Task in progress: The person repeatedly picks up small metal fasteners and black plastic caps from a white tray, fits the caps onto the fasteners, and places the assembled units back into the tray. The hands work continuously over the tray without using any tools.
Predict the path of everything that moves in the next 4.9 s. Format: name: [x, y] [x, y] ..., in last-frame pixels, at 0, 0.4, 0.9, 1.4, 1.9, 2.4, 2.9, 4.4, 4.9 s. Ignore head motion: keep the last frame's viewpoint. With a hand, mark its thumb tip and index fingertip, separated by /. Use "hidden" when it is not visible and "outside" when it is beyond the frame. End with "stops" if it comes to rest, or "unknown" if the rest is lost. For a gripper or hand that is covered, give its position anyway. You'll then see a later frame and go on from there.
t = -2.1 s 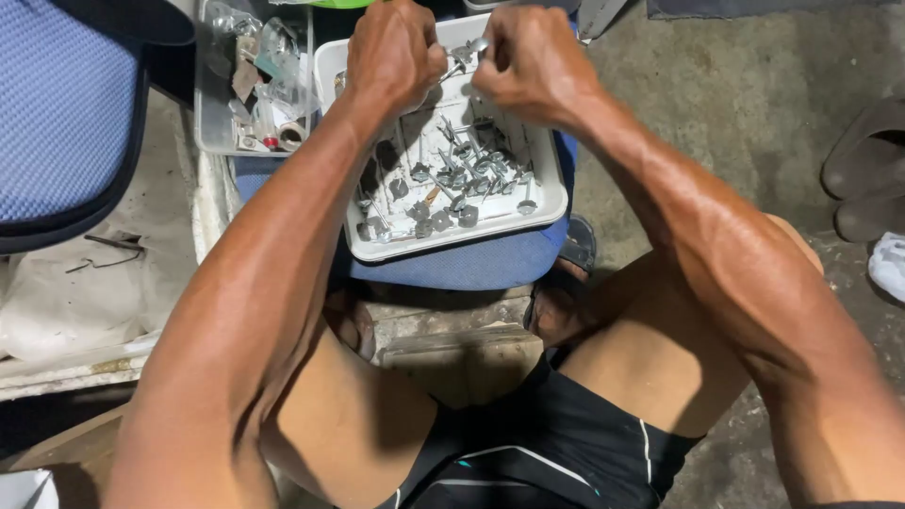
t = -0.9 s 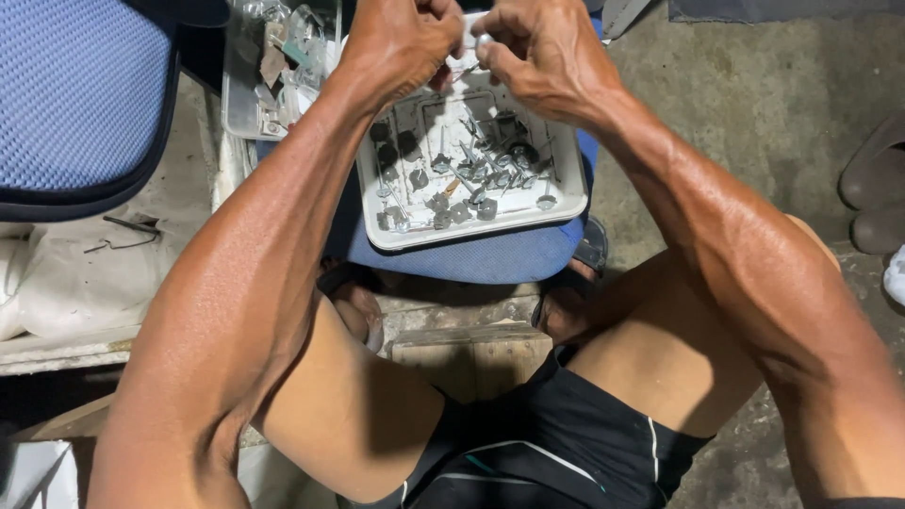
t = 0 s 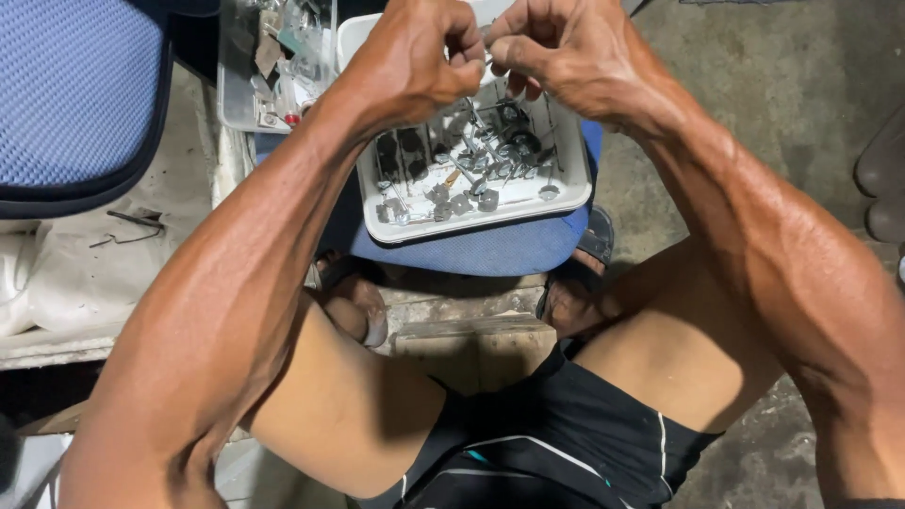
silver roofing nail: [489, 55] [468, 58] [449, 86] [446, 82] [447, 73] [462, 86] hidden hidden hidden
dark round washer cap: hidden hidden [421, 86] [425, 82] [429, 65] [457, 86] hidden hidden hidden
left hand: [467, 67]/[471, 75] [404, 155]/[409, 147] [419, 92]/[413, 96] [421, 91]/[413, 83] [426, 72]/[419, 65] [447, 90]/[449, 91] [451, 143]/[457, 153] [468, 56]/[467, 45] [513, 161]/[479, 163]
right hand: [492, 47]/[491, 54] [484, 56]/[491, 52] [457, 94]/[452, 91] [453, 89]/[446, 86] [457, 90]/[452, 71] [475, 74]/[481, 74] [510, 133]/[519, 122] [485, 71]/[475, 38] [518, 12]/outside

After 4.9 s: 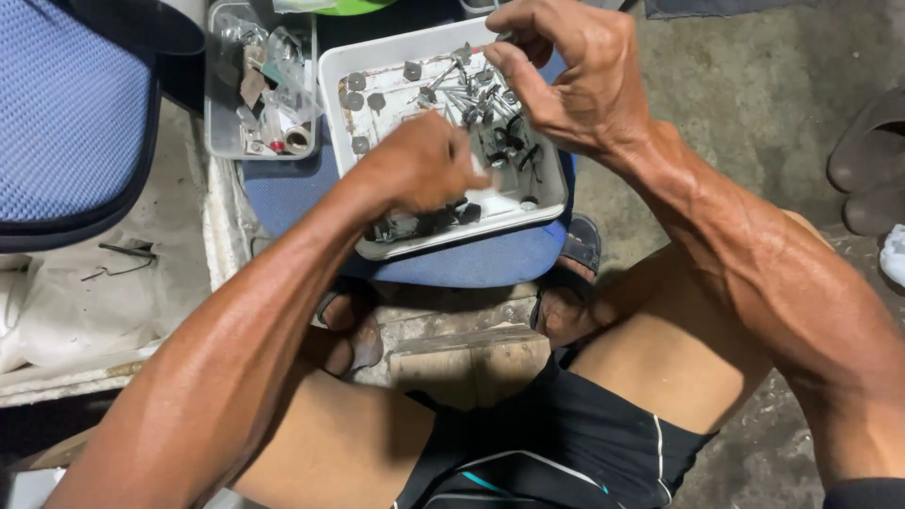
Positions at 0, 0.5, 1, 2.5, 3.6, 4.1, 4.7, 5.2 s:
silver roofing nail: hidden hidden hidden [496, 151] [496, 135] [459, 137] [466, 82] [464, 76]
dark round washer cap: hidden hidden hidden hidden [414, 95] [433, 104] [447, 63] [450, 77]
left hand: [495, 177]/[462, 180] [454, 181]/[455, 190] [394, 192]/[393, 187] [451, 185]/[441, 187] [398, 95]/[402, 89] [418, 103]/[427, 112] [451, 62]/[447, 73] [448, 83]/[444, 93]
right hand: [489, 40]/[494, 27] [461, 70]/[463, 60] [468, 114]/[468, 99] [499, 145]/[492, 130] [493, 137]/[484, 130] [469, 133]/[460, 128] [468, 86]/[474, 83] [460, 81]/[464, 80]

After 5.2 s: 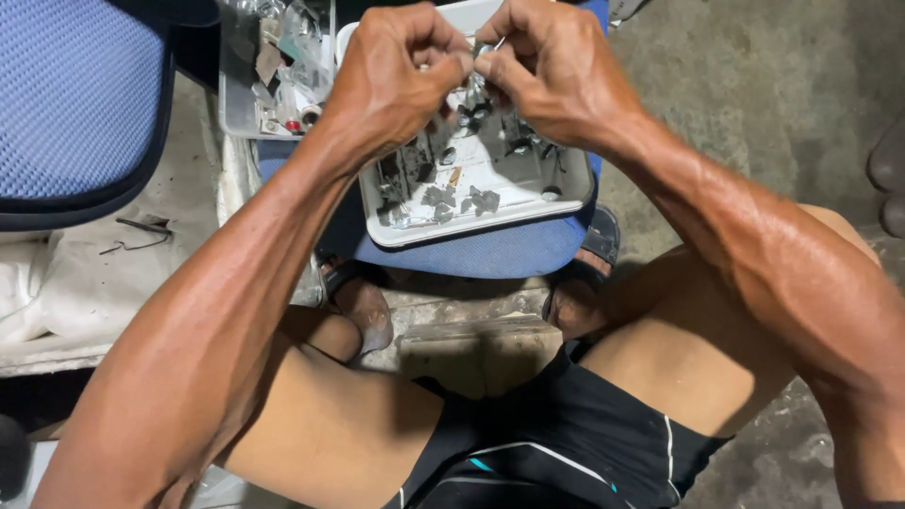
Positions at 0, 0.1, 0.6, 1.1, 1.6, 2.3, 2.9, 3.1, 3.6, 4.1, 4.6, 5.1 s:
silver roofing nail: hidden hidden hidden [473, 82] [468, 100] [450, 120] hidden hidden hidden hidden hidden hidden
silver roofing nail: hidden hidden hidden hidden hidden hidden hidden hidden [464, 79] [456, 106] [484, 75] hidden
left hand: [468, 59]/[464, 69] [421, 136]/[423, 149] [408, 144]/[409, 149] [391, 135]/[402, 138] [433, 100]/[433, 104] [424, 99]/[424, 101] [374, 133]/[382, 152] [366, 131]/[390, 160] [432, 98]/[427, 116] [441, 112]/[438, 128] [464, 68]/[455, 72] [418, 178]/[412, 172]
right hand: [480, 57]/[485, 55] [491, 59]/[494, 40] [436, 135]/[426, 100] [469, 82]/[466, 75] [476, 107]/[459, 91] [458, 129]/[457, 121] [480, 59]/[483, 16] [453, 161]/[451, 146] [481, 76]/[473, 67] [447, 106]/[460, 102] [497, 77]/[509, 76] [536, 103]/[542, 112]

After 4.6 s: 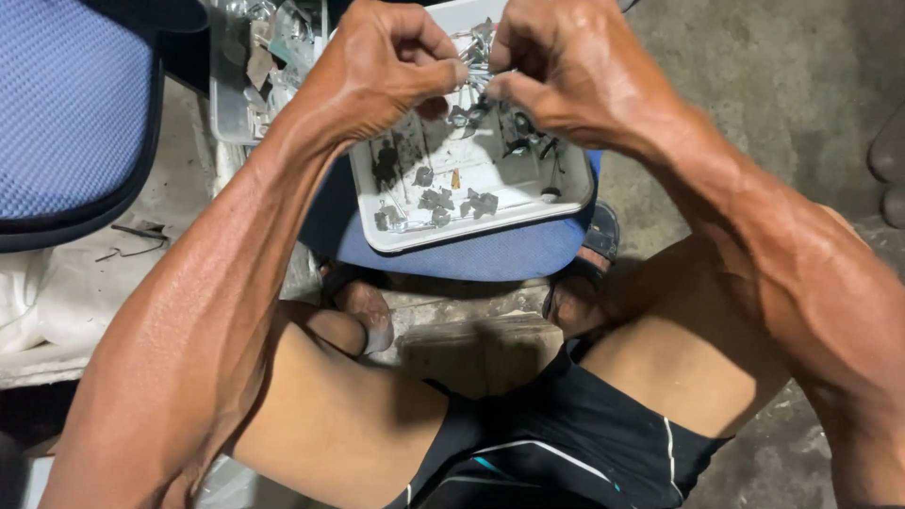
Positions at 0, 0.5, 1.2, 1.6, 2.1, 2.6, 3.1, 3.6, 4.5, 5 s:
silver roofing nail: [481, 78] hidden hidden hidden hidden [500, 81] [485, 67] [482, 66] hidden hidden
dark round washer cap: hidden hidden hidden hidden hidden [445, 67] [461, 54] [469, 51] hidden hidden
left hand: [460, 71]/[451, 75] [415, 181]/[409, 175] [467, 197]/[473, 180] [461, 186]/[443, 190] [341, 77]/[385, 83] [437, 58]/[439, 55] [458, 51]/[458, 51] [460, 47]/[464, 50] [385, 99]/[393, 116] [440, 76]/[437, 94]
right hand: [494, 79]/[506, 78] [534, 104]/[540, 114] [518, 111]/[527, 118] [524, 114]/[530, 114] [541, 109]/[547, 117] [527, 73]/[524, 84] [519, 73]/[520, 80] [510, 79]/[511, 87] [464, 118]/[455, 85] [477, 56]/[468, 46]

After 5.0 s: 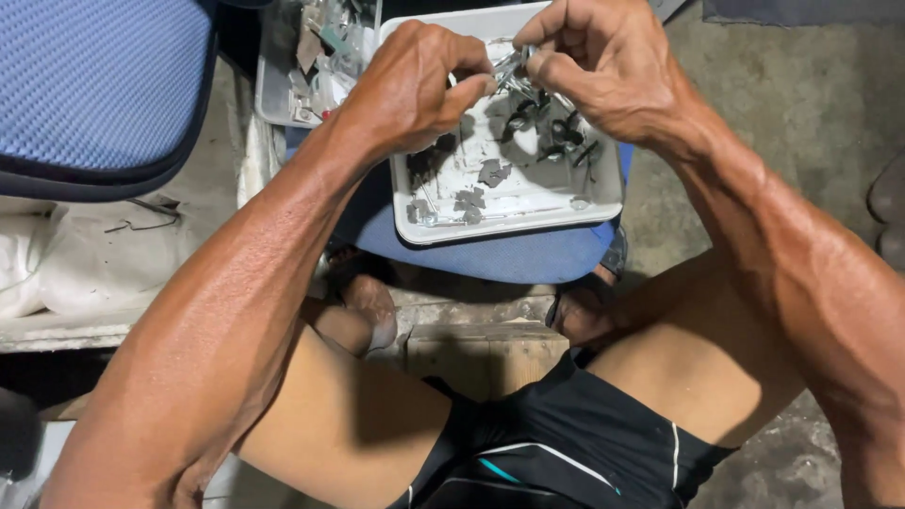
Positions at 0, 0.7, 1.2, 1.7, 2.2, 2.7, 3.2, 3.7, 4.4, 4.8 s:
silver roofing nail: [523, 58] [510, 91] [519, 51] hidden hidden hidden hidden hidden hidden hidden
silver roofing nail: hidden hidden hidden hidden hidden [539, 44] [525, 65] hidden hidden hidden
left hand: [488, 77]/[482, 94] [482, 104]/[449, 111] [523, 75]/[520, 56] [482, 39]/[455, 24] [462, 74]/[460, 91] [505, 57]/[491, 90] [522, 51]/[516, 71] [492, 54]/[461, 61] [494, 100]/[505, 93] [499, 82]/[498, 113]
right hand: [530, 60]/[523, 49] [526, 102]/[525, 93] [509, 70]/[526, 62] [517, 114]/[528, 118] [523, 121]/[506, 118] [555, 49]/[555, 36] [527, 65]/[541, 69] [546, 87]/[549, 98] [539, 78]/[533, 70] [518, 87]/[518, 77]

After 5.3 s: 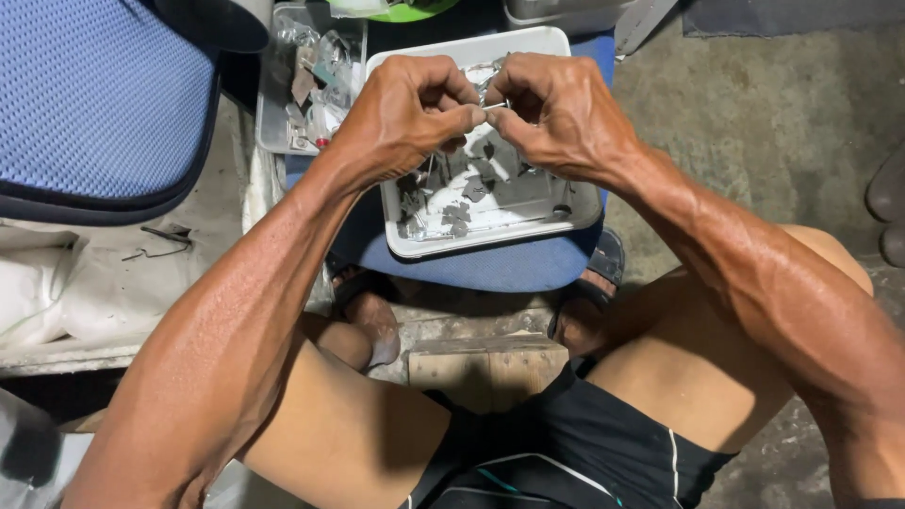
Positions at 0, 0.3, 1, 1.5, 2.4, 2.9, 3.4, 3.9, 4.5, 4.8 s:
silver roofing nail: hidden hidden [468, 138] [472, 105] [485, 105] [485, 78] hidden hidden hidden hidden
silver roofing nail: hidden hidden hidden hidden hidden hidden hidden hidden [524, 96] [499, 99]
left hand: [481, 113]/[470, 119] [427, 132]/[415, 122] [444, 132]/[452, 129] [455, 107]/[447, 95] [479, 96]/[462, 103] [481, 79]/[478, 87] [438, 104]/[437, 128] [440, 121]/[429, 129] [495, 102]/[493, 116] [477, 100]/[481, 116]
right hand: [498, 104]/[502, 112] [495, 134]/[497, 128] [480, 137]/[475, 146] [492, 103]/[495, 113] [503, 98]/[506, 106] [487, 93]/[479, 42] [510, 128]/[530, 132] [538, 169]/[525, 170] [538, 89]/[534, 81] [507, 92]/[508, 96]

